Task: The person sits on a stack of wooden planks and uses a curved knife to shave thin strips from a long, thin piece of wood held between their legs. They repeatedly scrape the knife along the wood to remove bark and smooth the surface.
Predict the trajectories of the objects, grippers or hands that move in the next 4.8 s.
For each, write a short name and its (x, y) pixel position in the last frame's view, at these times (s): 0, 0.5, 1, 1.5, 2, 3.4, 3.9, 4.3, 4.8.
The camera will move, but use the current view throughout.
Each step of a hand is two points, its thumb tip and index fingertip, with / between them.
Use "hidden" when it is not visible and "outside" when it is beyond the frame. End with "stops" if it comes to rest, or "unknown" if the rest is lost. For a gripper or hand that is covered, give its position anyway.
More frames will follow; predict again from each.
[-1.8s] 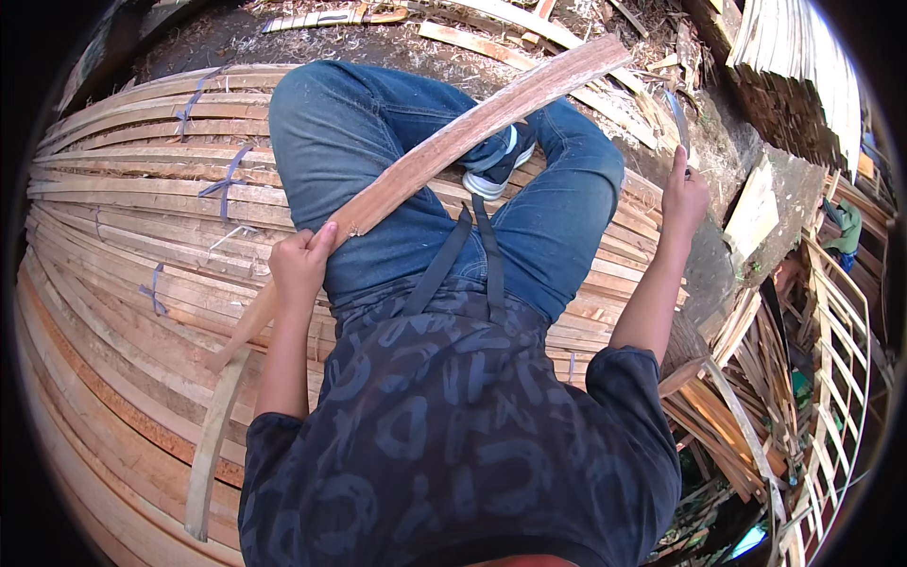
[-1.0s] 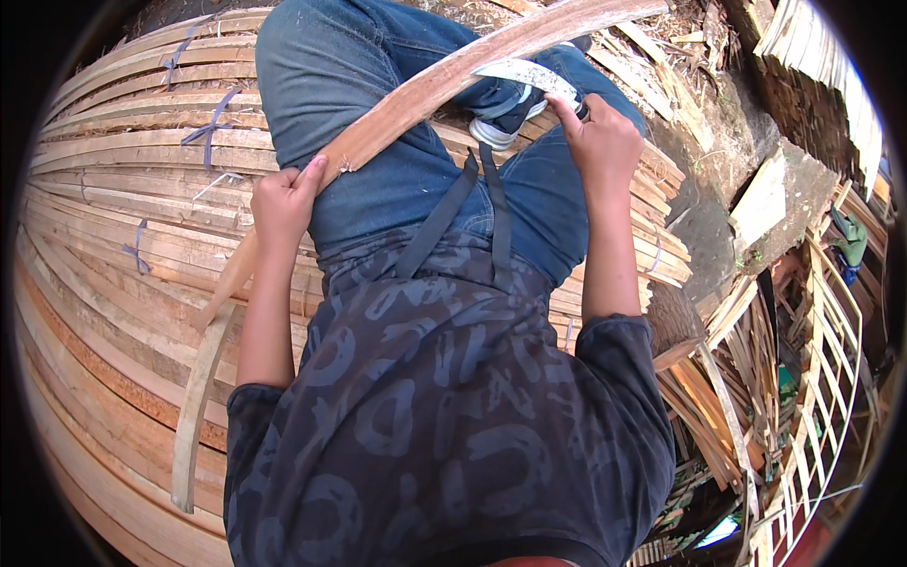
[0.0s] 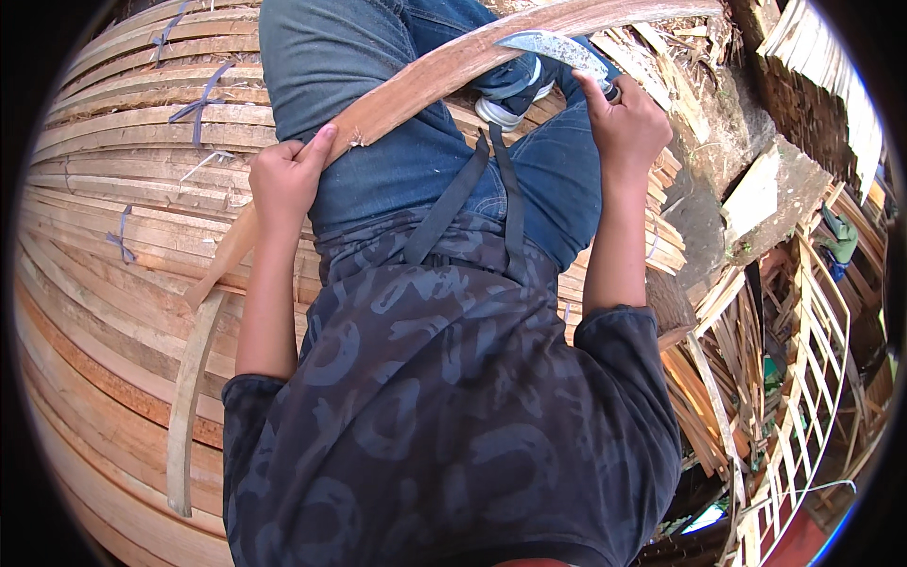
long reddish-brown wooden slat: (407, 92) (411, 98) (410, 95) (403, 100) (392, 114) (425, 91) (418, 99) (413, 98) (427, 84)
curved knife with wooden handle: (584, 61) (776, 130) (598, 65) (749, 138) (561, 109) (564, 84) (705, 93) (536, 95) (580, 78)
left hand: (332, 127)/(304, 170) (336, 133)/(307, 176) (333, 125)/(304, 172) (332, 129)/(300, 172) (327, 139)/(288, 183) (281, 144)/(275, 191) (281, 143)/(276, 186) (275, 151)/(271, 183) (283, 153)/(279, 174)
right hand: (565, 74)/(618, 108) (763, 145)/(739, 179) (583, 76)/(625, 91) (733, 154)/(714, 187) (545, 143)/(551, 142) (550, 102)/(588, 125) (691, 110)/(688, 122) (519, 114)/(566, 130) (563, 92)/(607, 115)

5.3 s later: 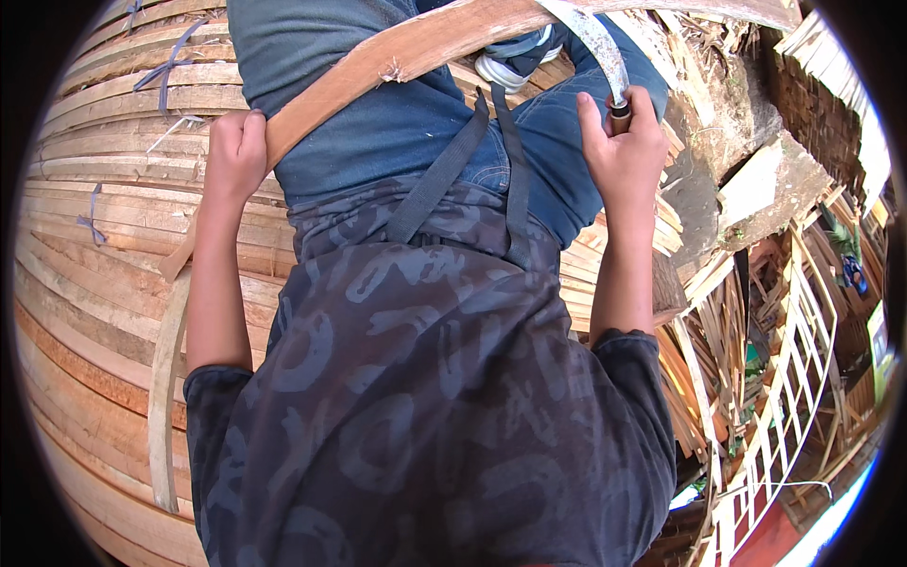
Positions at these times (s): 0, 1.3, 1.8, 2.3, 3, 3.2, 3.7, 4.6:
long reddish-brown wooden slat: (435, 34) (421, 40) (430, 41) (432, 40) (426, 38) (429, 42) (419, 40) (416, 41)
curved knife with wooden handle: (614, 68) (581, 100) (596, 82) (561, 67) (604, 63) (586, 67) (629, 64) (630, 54)
right hand: (580, 97)/(609, 102) (676, 178)/(559, 204) (585, 179)/(561, 184) (523, 101)/(535, 107) (595, 99)/(607, 90) (572, 103)/(587, 93) (615, 94)/(626, 88) (616, 80)/(624, 83)

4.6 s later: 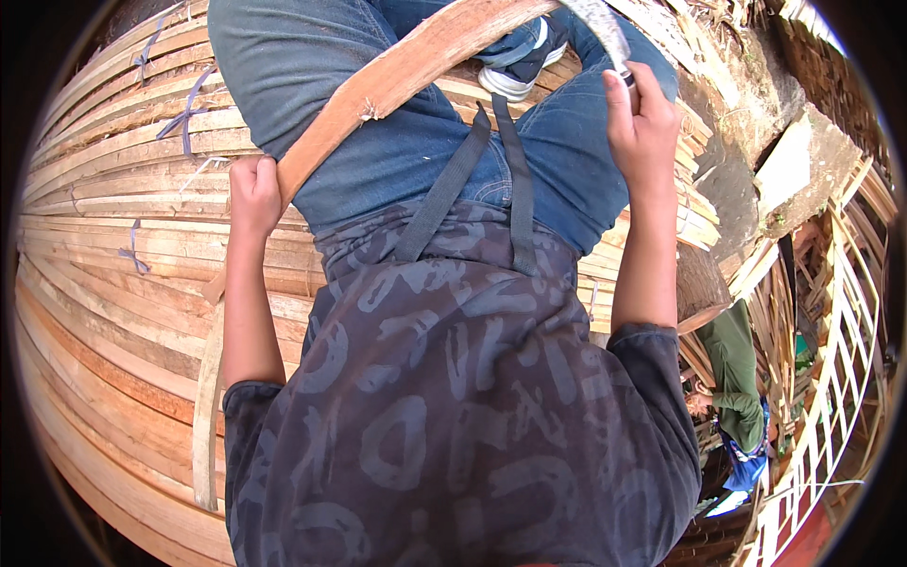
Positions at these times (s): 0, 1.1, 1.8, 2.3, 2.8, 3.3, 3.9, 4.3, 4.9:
long reddish-brown wooden slat: (410, 65) (418, 66) (430, 63) (430, 63) (416, 67) (412, 68) (376, 61) (370, 45) (382, 40)
curved knife with wooden handle: (614, 43) (778, 98) (585, 54) (820, 164) (545, 67) (696, 31) (577, 37) (539, 27) (511, 13)
left hand: (265, 157)/(262, 183) (267, 155)/(265, 180) (273, 151)/(272, 176) (274, 152)/(271, 176) (262, 155)/(263, 180) (266, 158)/(269, 176) (261, 156)/(255, 200) (274, 182)/(266, 194) (303, 168)/(279, 185)
right hand: (604, 74)/(614, 74) (749, 116)/(732, 124) (584, 85)/(608, 91) (801, 166)/(781, 168) (539, 107)/(553, 106) (683, 65)/(670, 84) (562, 72)/(567, 81) (531, 60)/(547, 69) (505, 39)/(531, 58)

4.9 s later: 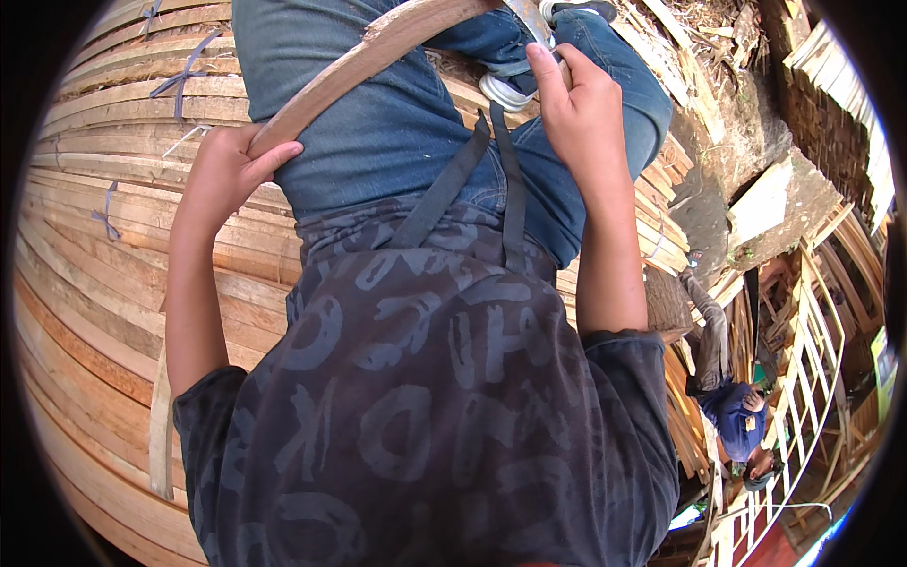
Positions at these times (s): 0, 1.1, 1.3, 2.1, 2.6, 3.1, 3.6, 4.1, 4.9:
long reddish-brown wooden slat: (404, 28) (426, 24) (434, 22) (442, 20) (441, 14) (439, 15) stops
curved knife with wooden handle: (539, 27) (543, 19) (557, 25) (561, 34) (738, 71) (690, 46) (574, 34) (590, 36) (625, 35)
left hand: (300, 145)/(270, 159) (314, 131)/(272, 154) (318, 130)/(272, 151) (325, 129)/(281, 146) (320, 131)/(280, 148) (319, 129)/(280, 151) (322, 127)/(281, 153) (318, 129)/(276, 151) (325, 128)/(276, 153)
right hand: (529, 50)/(546, 73) (539, 47)/(563, 69) (549, 49)/(574, 70) (561, 78)/(553, 92) (727, 93)/(703, 95) (674, 60)/(652, 66) (588, 61)/(542, 66) (582, 75)/(603, 55) (612, 66)/(634, 48)

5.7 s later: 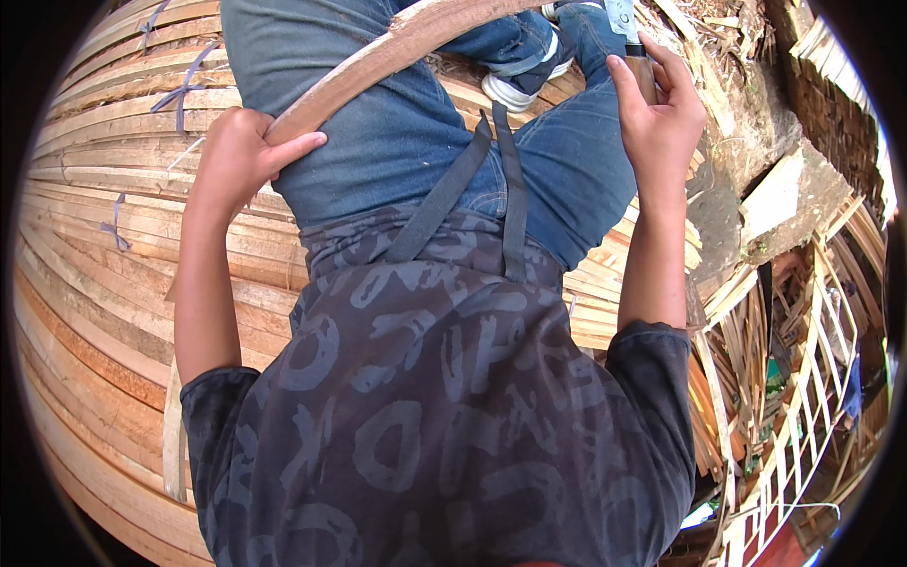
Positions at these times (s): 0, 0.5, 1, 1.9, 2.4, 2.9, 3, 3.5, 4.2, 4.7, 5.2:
curved knife with wooden handle: (625, 24) (620, 27) (533, 43) (701, 20) (605, 22) (552, 31) (549, 29) (674, 31) (563, 21) (600, 21) (620, 23)
right hand: (614, 60)/(639, 37) (614, 60)/(636, 37) (548, 89)/(561, 52) (679, 47)/(701, 33) (600, 68)/(621, 35) (551, 60)/(567, 37) (543, 56)/(558, 34) (658, 59)/(668, 57) (558, 33)/(582, 24) (591, 33)/(611, 30) (618, 34)/(618, 35)

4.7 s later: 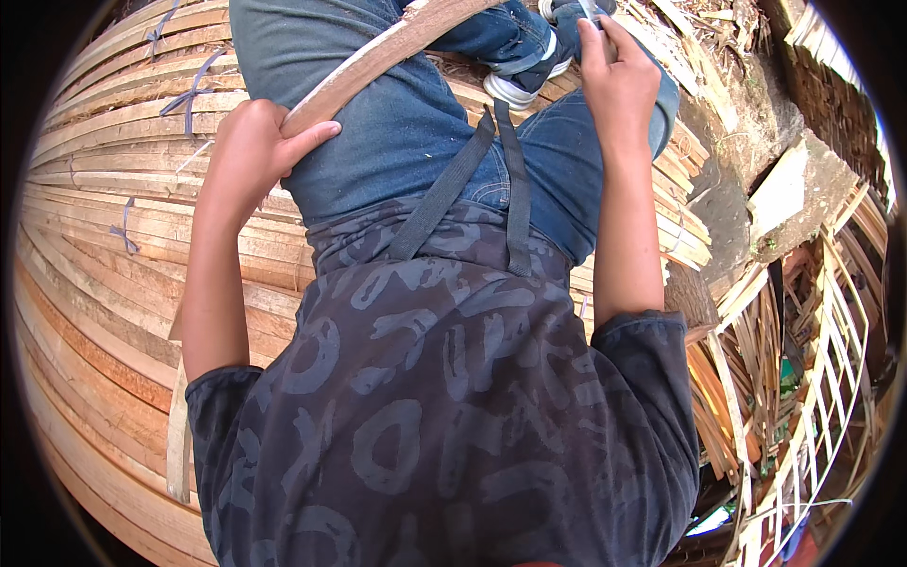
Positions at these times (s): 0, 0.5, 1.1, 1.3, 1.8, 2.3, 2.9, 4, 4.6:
long reddish-brown wooden slat: (432, 17) (431, 23) (431, 21) (433, 23) (444, 26) (452, 27) (457, 31) (457, 30) (426, 48)
curved knife with wooden handle: (592, 13) (612, 14) (519, 20) (527, 23) (625, 18) (642, 23) (640, 32) (640, 34) (491, 53)
right hand: (585, 25)/(605, 22) (610, 24)/(611, 26) (513, 36)/(538, 27) (521, 43)/(544, 32) (620, 34)/(642, 37) (634, 32)/(655, 41) (634, 46)/(656, 65) (630, 49)/(653, 70) (507, 101)/(535, 94)

